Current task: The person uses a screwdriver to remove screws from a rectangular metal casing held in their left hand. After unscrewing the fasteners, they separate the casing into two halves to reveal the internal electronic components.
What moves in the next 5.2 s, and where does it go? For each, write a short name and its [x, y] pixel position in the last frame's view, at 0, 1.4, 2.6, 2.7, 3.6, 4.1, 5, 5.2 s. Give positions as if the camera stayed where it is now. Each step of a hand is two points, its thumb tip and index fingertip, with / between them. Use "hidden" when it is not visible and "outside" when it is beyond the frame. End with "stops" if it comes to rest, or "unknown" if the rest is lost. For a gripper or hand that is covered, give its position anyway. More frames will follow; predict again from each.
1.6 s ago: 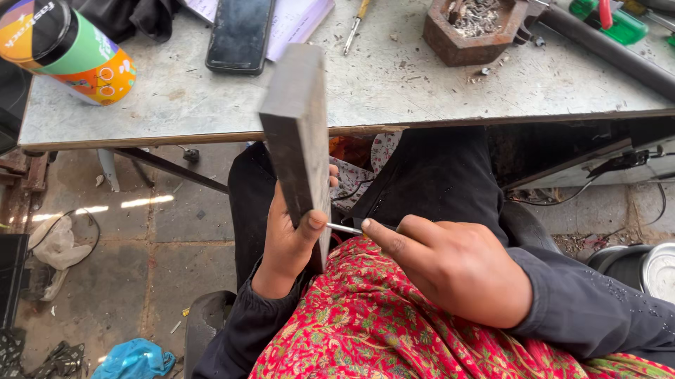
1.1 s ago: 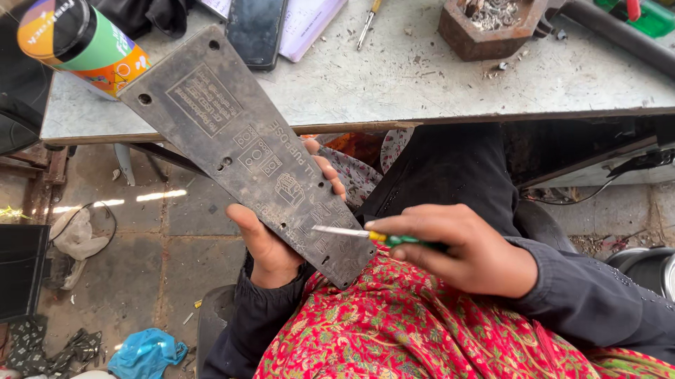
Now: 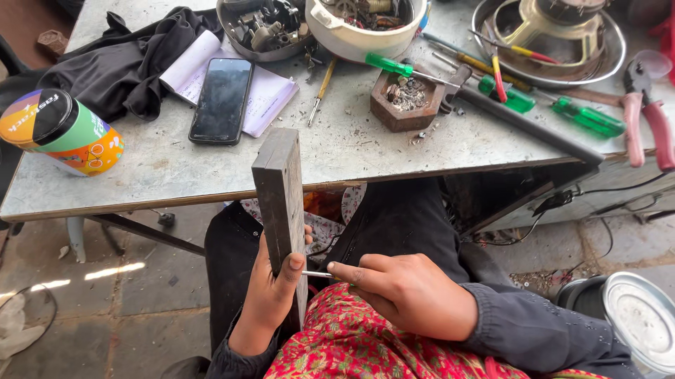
green-handled screwdriver with yellow collar: [335, 276] [346, 269] [342, 279] [343, 281] [342, 270] [341, 264] [342, 267] [340, 261]
left hand: [296, 256]/[297, 224] [304, 257]/[292, 213] [296, 262]/[280, 215] [298, 264]/[282, 215] [298, 260]/[282, 222] [303, 255]/[276, 217] [302, 249]/[292, 223] [301, 251]/[291, 221]
right hand: [363, 296]/[331, 265] [357, 281]/[352, 262] [354, 292]/[337, 275] [356, 291]/[334, 281] [353, 282]/[347, 266] [346, 282]/[348, 261] [359, 281]/[349, 262] [359, 267]/[345, 250]

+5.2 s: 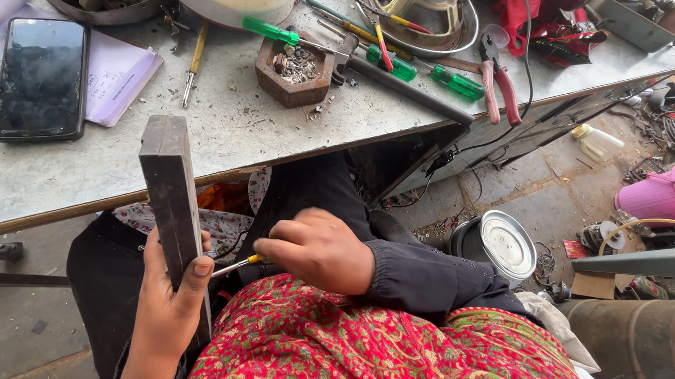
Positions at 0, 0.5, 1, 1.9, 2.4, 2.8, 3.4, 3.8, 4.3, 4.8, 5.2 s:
dark grey rectangular power strip casing: [177, 219] [175, 221] [180, 219] [186, 224] [188, 226] [188, 220] [242, 250] [85, 231] [99, 246] [92, 274] [100, 280]
green-handled screwdriver with yellow collar: [255, 259] [256, 266] [260, 264] [254, 265] [259, 263] [260, 249] [283, 284] [277, 217] [314, 85] [232, 235] [236, 228]
left hand: [204, 259]/[187, 223] [202, 254]/[173, 217] [207, 257]/[184, 216] [178, 262]/[178, 212] [167, 253]/[186, 211] [160, 245]/[190, 207] [286, 269]/[228, 206] [114, 290]/[91, 217] [30, 293]/[145, 202] [52, 341]/[123, 205] [69, 350]/[130, 207]
right hand: [278, 261]/[260, 246] [278, 279]/[260, 258] [279, 277]/[270, 257] [286, 277]/[252, 253] [273, 277]/[261, 248] [281, 251]/[257, 235] [271, 233]/[244, 244] [276, 222]/[247, 230] [302, 86]/[298, 89] [252, 249]/[219, 220] [258, 231]/[234, 236]

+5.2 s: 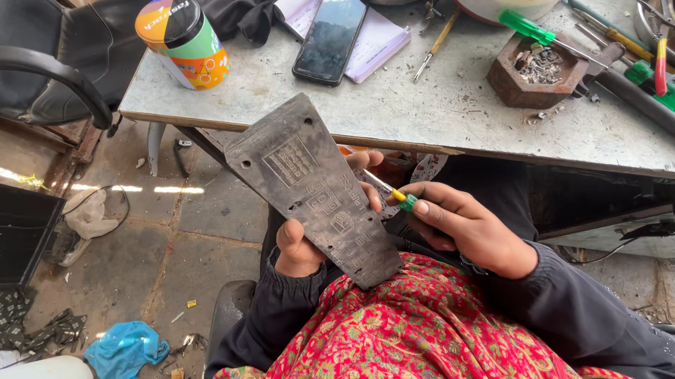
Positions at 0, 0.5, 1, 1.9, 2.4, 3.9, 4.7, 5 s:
dark grey rectangular power strip casing: [314, 192] [330, 184] [342, 195] [325, 197] [326, 215] [365, 228] [371, 230] [364, 227]
green-handled screwdriver with yellow collar: [402, 198] [381, 227] [399, 246] [424, 218] [423, 226] [445, 229] [433, 220] [438, 223]
left hand: [291, 228]/[343, 148] [307, 239]/[354, 149] [321, 246]/[359, 164] [298, 228]/[345, 160] [328, 258]/[329, 161] [371, 289]/[368, 172] [382, 285]/[380, 177] [364, 279]/[375, 172]
right hand: [421, 208]/[396, 204] [414, 258]/[386, 219] [425, 257]/[391, 235] [443, 230]/[417, 211] [443, 247]/[418, 213] [454, 254]/[436, 215] [442, 238]/[430, 206] [447, 242]/[426, 210]

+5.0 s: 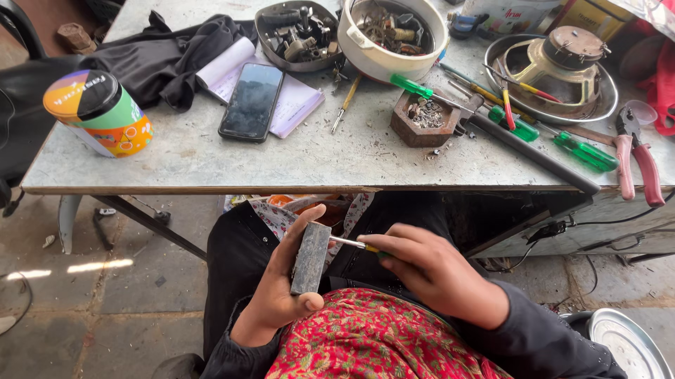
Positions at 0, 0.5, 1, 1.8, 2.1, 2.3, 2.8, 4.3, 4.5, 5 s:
dark grey rectangular power strip casing: [311, 260] [317, 262] [321, 262] [323, 256] [314, 259] [303, 258] [295, 259] [249, 276] [244, 278] [234, 285]
green-handled screwdriver with yellow collar: [373, 248] [380, 242] [386, 246] [377, 243] [376, 253] [359, 239] [367, 231] [316, 239] [305, 239] [296, 244]
left hand: [315, 307]/[316, 211] [325, 313]/[323, 212] [334, 312]/[328, 214] [345, 304]/[328, 209] [325, 305]/[322, 210] [318, 299]/[311, 206] [308, 301]/[302, 209] [260, 311]/[249, 224] [256, 315]/[241, 228] [250, 321]/[232, 236]
right hand: [383, 264]/[362, 239] [382, 256]/[390, 232] [388, 260]/[396, 239] [378, 258]/[369, 227] [391, 279]/[359, 247] [383, 256]/[351, 228] [374, 245]/[384, 237] [327, 255]/[337, 239] [320, 255]/[313, 229] [307, 257]/[301, 234]

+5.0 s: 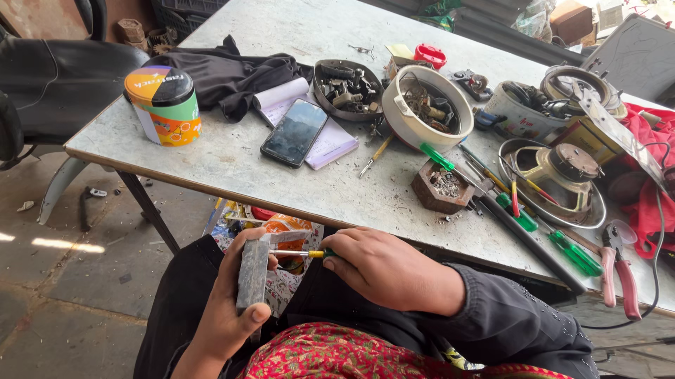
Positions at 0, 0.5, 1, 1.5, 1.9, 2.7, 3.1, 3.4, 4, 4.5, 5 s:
dark grey rectangular power strip casing: [253, 276] [253, 273] [272, 268] [319, 263] [344, 252] [396, 304] [433, 318] [456, 316] [419, 319] [370, 235] [373, 255]
green-handled screwdriver with yellow collar: [319, 254] [318, 251] [335, 254] [387, 259] [438, 279] [541, 356] [548, 356] [538, 367] [479, 360] [521, 224] [522, 170]
left hand: [265, 310]/[258, 233] [262, 306]/[257, 230] [279, 300]/[276, 226] [315, 273]/[334, 220] [351, 243]/[369, 227] [408, 283]/[426, 275] [424, 333]/[457, 290] [449, 351]/[469, 285] outside/[492, 324] [349, 232]/[369, 193] [350, 219]/[400, 208]
right hand: [325, 268]/[324, 246] [324, 268]/[335, 249] [342, 272]/[339, 244] [383, 278]/[395, 258] [447, 310]/[448, 272] outside/[548, 343] [549, 370]/[558, 350] [559, 358]/[537, 353] [496, 346]/[474, 334] [539, 216]/[520, 218] [525, 174]/[510, 166]

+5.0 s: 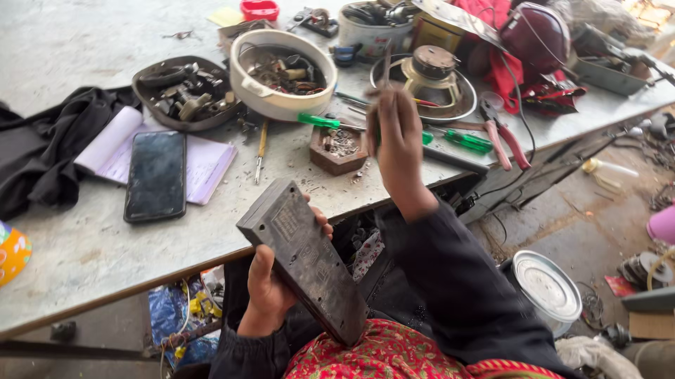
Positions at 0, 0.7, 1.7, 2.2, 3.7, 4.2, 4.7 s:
dark grey rectangular power strip casing: [304, 261] [312, 269] [334, 279] [319, 272] [302, 288] [283, 290] [271, 302]
green-handled screwdriver with yellow collar: [382, 100] [366, 282] [387, 309] [362, 298] [362, 279] [336, 278] [320, 278]
left hand: [259, 250]/[303, 197] [324, 286]/[323, 230] [316, 312]/[323, 219] [315, 271]/[315, 232] [302, 306]/[289, 227] [274, 300]/[253, 230] [264, 320]/[244, 243]
right hand: [386, 103]/[371, 101] [389, 302]/[354, 268] [407, 330]/[372, 304] [420, 327]/[376, 295] [392, 295]/[371, 264] [366, 295]/[345, 266] [356, 283]/[327, 258]

